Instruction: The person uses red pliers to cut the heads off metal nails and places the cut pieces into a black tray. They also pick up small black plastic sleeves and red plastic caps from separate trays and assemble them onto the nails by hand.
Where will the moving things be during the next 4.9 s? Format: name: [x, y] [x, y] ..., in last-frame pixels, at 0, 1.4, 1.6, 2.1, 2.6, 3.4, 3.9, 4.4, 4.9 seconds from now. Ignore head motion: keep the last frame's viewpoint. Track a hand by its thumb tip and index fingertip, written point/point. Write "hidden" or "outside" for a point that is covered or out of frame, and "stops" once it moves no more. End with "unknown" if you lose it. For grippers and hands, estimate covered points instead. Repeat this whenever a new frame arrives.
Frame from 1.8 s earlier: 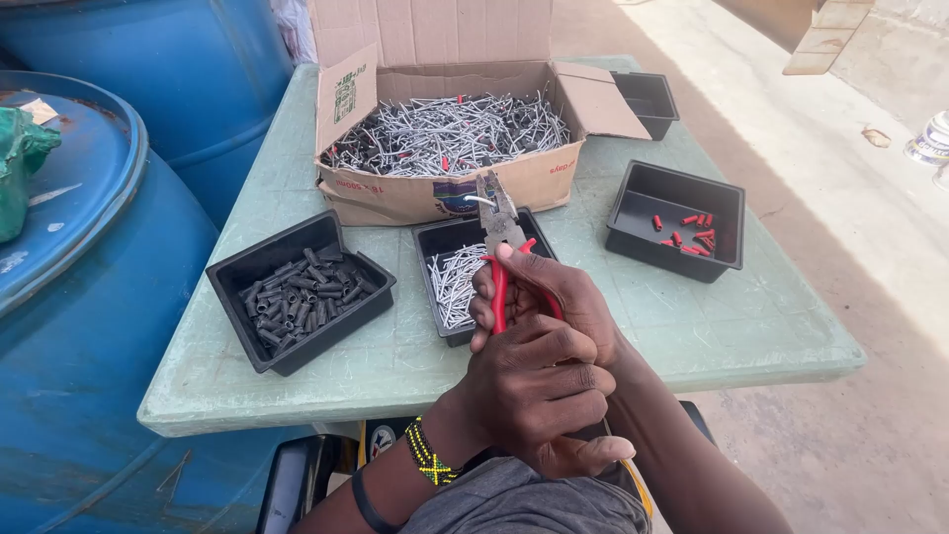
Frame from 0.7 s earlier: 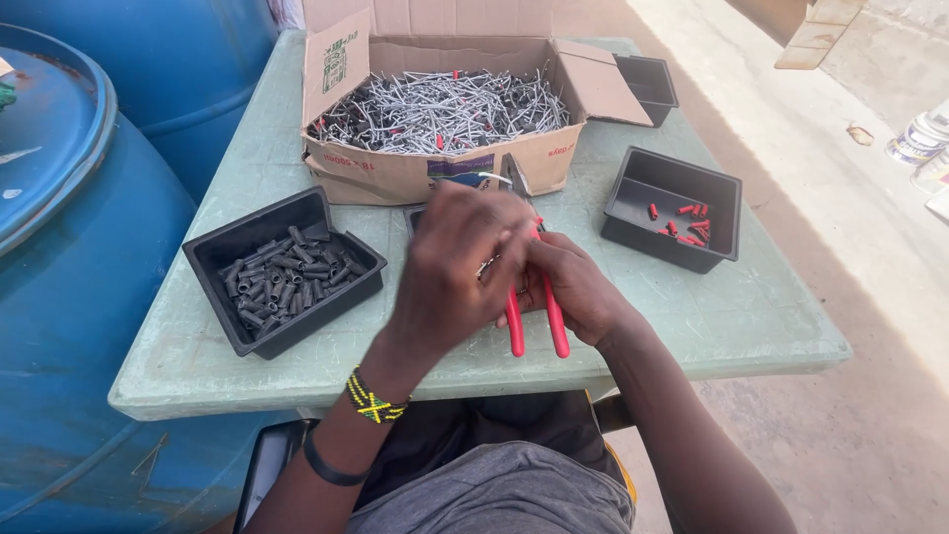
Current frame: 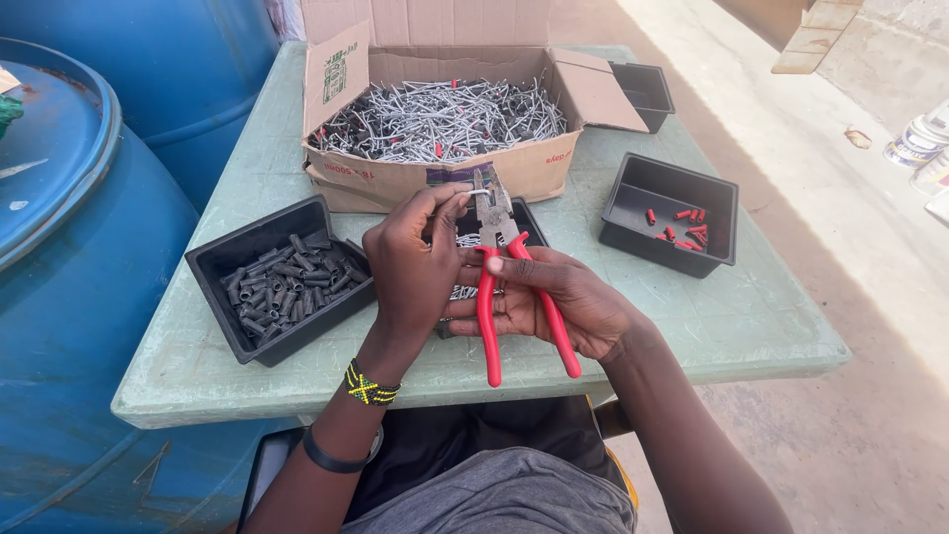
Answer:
red-handled pliers: [509, 260] [536, 269] [534, 266] [540, 261] [544, 247] stops
bent silver nail: [476, 193] [460, 213] hidden hidden hidden hidden hidden hidden hidden
left hand: [457, 190]/[467, 186] [449, 210]/[463, 213] [452, 225]/[463, 219] [448, 223]/[457, 221] [413, 167]/[431, 164] [397, 87]/[413, 92] [415, 76]/[409, 71] [419, 135]/[435, 152] [473, 135]/[470, 141]
right hand: [482, 259]/[446, 270] [518, 266]/[488, 290] [519, 254]/[472, 275] [560, 253]/[468, 256] [554, 242]/[478, 239] [549, 237]/[487, 230] stops

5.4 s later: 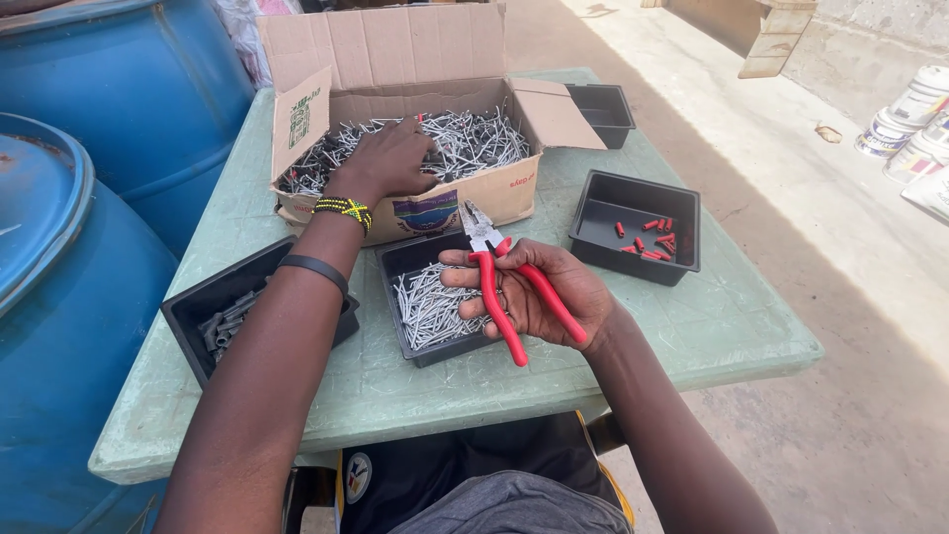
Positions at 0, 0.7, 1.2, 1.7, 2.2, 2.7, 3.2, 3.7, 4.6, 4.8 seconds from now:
red-handled pliers: [500, 267] [499, 267] [497, 268] [494, 268] [492, 267] [489, 269] [475, 292] [481, 289] [480, 290] [474, 294]
silver nail: hidden hidden hidden hidden [417, 136] [443, 211] [437, 241] stops
left hand: [437, 177]/[436, 156] [431, 156]/[433, 156] [419, 159]/[425, 156] [417, 136]/[417, 135] [432, 132]/[424, 135] [405, 211]/[407, 222] [417, 245]/[419, 259] [424, 245]/[430, 246] [423, 243]/[429, 239] [420, 243]/[427, 237]
right hand: [502, 263]/[442, 258] [502, 264]/[444, 259] [499, 264]/[446, 261] [488, 266]/[437, 263] [486, 263]/[438, 267] [488, 261]/[443, 258] [460, 286]/[428, 290] [462, 275]/[436, 292] [463, 269]/[439, 298] [456, 273]/[433, 307]

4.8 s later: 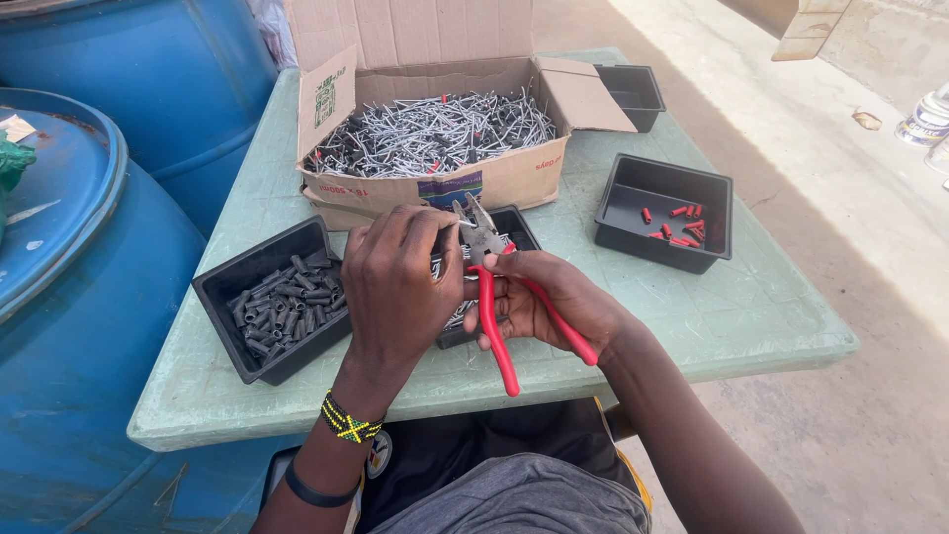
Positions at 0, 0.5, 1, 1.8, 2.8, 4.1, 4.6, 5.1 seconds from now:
red-handled pliers: [503, 277] [508, 259] [494, 272] [493, 264] [491, 272] [495, 265] [539, 231] [530, 241]
silver nail: [467, 224] [481, 225] [470, 236] [473, 231] [465, 217] [438, 214] hidden hidden
left hand: [448, 224]/[456, 218] [565, 316]/[572, 292] [620, 414]/[591, 349] [620, 362]/[572, 355] [450, 217]/[456, 213] [431, 214]/[451, 244] [436, 223]/[437, 200] [421, 145]/[420, 115]
right hand: [484, 256]/[460, 290] [493, 246]/[460, 268] [481, 248]/[467, 282] [470, 253]/[490, 279] [473, 279]/[439, 284] [476, 264]/[434, 257] [534, 231]/[503, 194] [527, 238]/[476, 214]

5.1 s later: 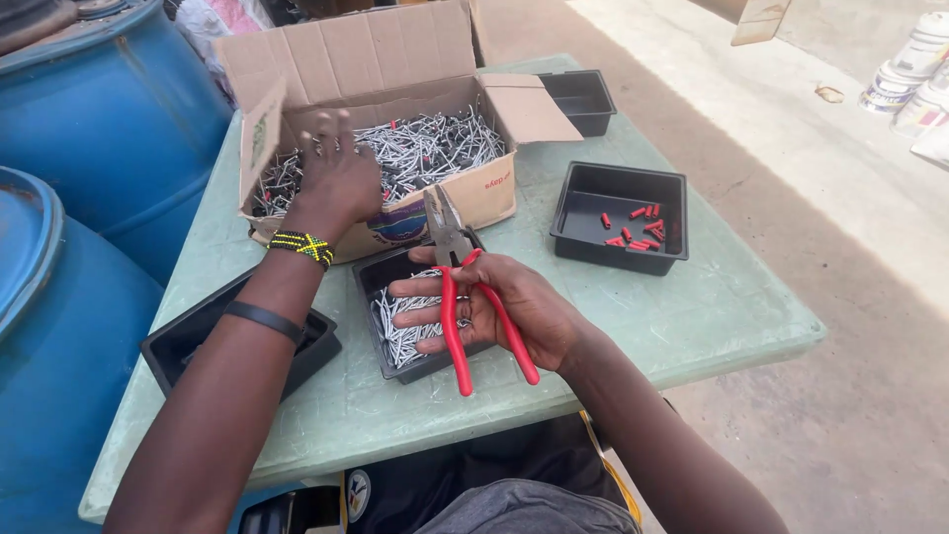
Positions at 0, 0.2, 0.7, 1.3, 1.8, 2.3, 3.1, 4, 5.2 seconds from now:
red-handled pliers: [464, 277] [463, 282] [465, 301] [460, 309] [457, 312] [456, 314] [457, 318] stops
small tangle of silver nails: hidden hidden hidden hidden [328, 179] [315, 125] [390, 142] hidden hidden
left hand: [364, 181]/[362, 150] [296, 173]/[292, 150] [319, 184]/[329, 169] [303, 169]/[325, 156] [333, 191]/[337, 172] [300, 137]/[313, 131] [375, 143]/[376, 145] [366, 136]/[354, 157] [334, 132]/[344, 137]
right hand: [457, 277]/[408, 255] [453, 283]/[406, 265] [454, 302]/[412, 289] [449, 310]/[410, 296] [444, 313]/[406, 305] [444, 315]/[406, 308] stops

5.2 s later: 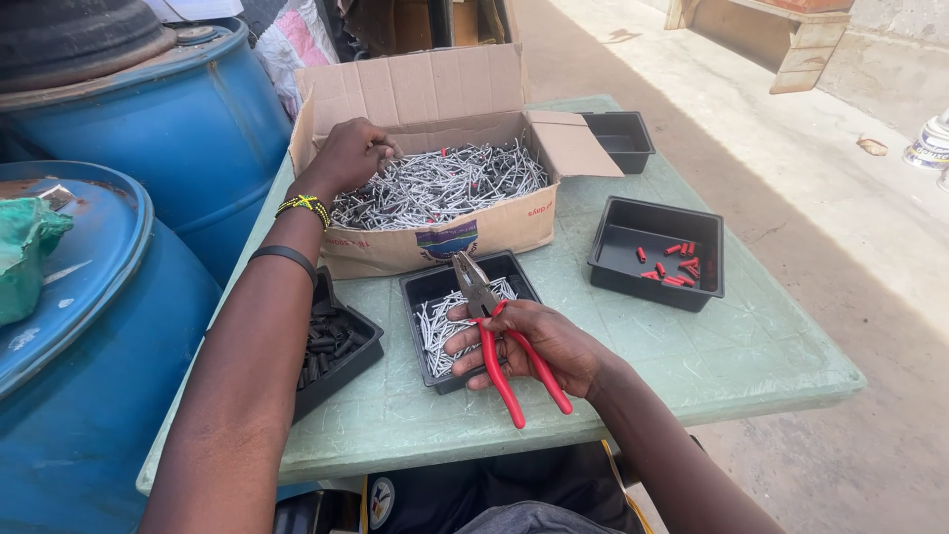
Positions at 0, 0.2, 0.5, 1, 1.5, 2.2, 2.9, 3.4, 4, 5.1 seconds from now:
silver nail: hidden hidden hidden hidden [424, 156] [426, 140] [427, 166] [426, 165] [436, 139] [465, 151]
left hand: [393, 148]/[401, 154] [401, 149]/[412, 150] [408, 183]/[424, 169] [427, 182]/[430, 177] [409, 141]/[410, 138] [414, 135]/[418, 130] [426, 169]/[434, 164] [432, 176]/[432, 165] [419, 150]/[423, 156] [448, 150]/[470, 148]

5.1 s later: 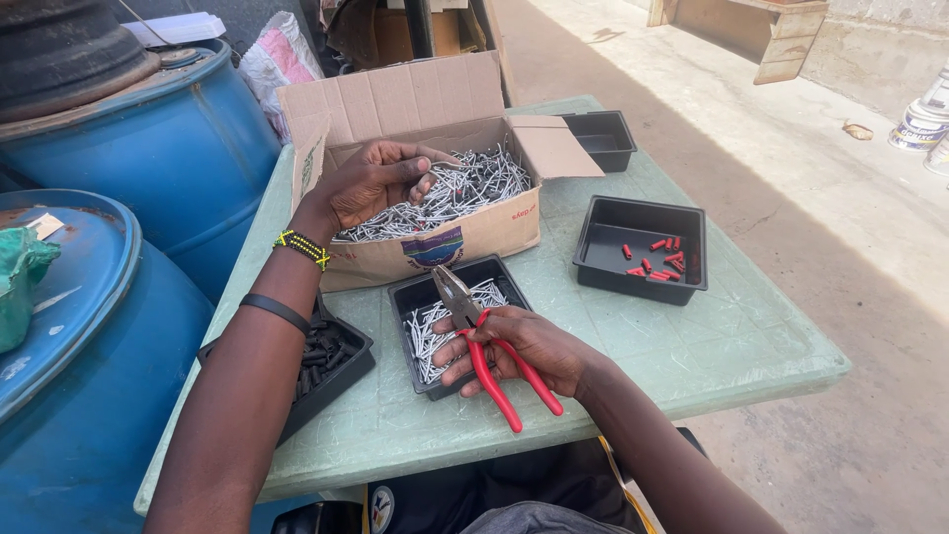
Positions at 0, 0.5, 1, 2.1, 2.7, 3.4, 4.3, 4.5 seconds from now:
red-handled pliers: [483, 338] [482, 336] [505, 316] [483, 318] [476, 327] [459, 311] [474, 318] [473, 316]
silver nail: [445, 163] [448, 171] [446, 231] [428, 259] [427, 278] [429, 255] [445, 272] [443, 270]
left hand: [427, 163]/[450, 161] [429, 177]/[443, 159] [416, 229]/[429, 228] [406, 283]/[413, 263] [428, 282]/[417, 269] [563, 427]/[544, 391] [437, 269]/[438, 270] [436, 267]/[437, 269]
right hand: [471, 337]/[435, 333] [473, 337]/[435, 332] [499, 313]/[456, 304] [466, 310]/[442, 307] [458, 296]/[448, 338] [463, 279]/[426, 312] [460, 286]/[433, 309] [459, 284]/[432, 303]

